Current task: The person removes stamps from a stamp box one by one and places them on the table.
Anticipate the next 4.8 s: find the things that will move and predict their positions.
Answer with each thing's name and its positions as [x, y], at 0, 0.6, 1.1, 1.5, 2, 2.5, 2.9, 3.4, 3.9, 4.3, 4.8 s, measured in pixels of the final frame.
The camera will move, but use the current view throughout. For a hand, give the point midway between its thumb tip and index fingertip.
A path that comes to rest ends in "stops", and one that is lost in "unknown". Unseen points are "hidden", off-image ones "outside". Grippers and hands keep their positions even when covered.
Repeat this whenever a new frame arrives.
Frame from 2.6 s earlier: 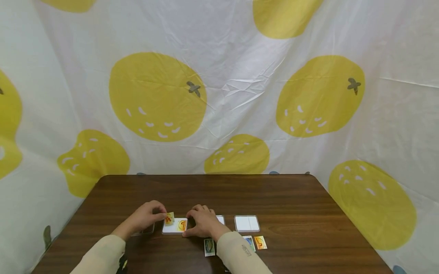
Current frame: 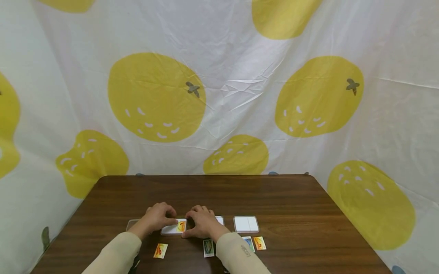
yellow and orange stamp: [181, 226] [180, 226] [180, 224] [180, 223] [180, 223] [179, 221] [177, 222] [175, 236] [174, 248] stops
left hand: [182, 215] [183, 217] [183, 215] [182, 215] [182, 214] [181, 214] [179, 215] [177, 226] [177, 236] [177, 237] [175, 231]

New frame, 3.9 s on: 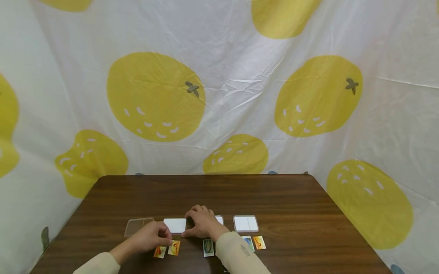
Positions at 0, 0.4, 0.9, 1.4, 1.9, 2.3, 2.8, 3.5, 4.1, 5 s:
clear plastic box lid: [139, 227] [139, 227] [139, 227] [139, 227] [139, 227] [140, 226] [140, 227] [146, 223] [161, 219] [173, 222]
left hand: [177, 236] [177, 237] [175, 231] [164, 224] [147, 219] [142, 220] [142, 223] [147, 219] [163, 216] [173, 218]

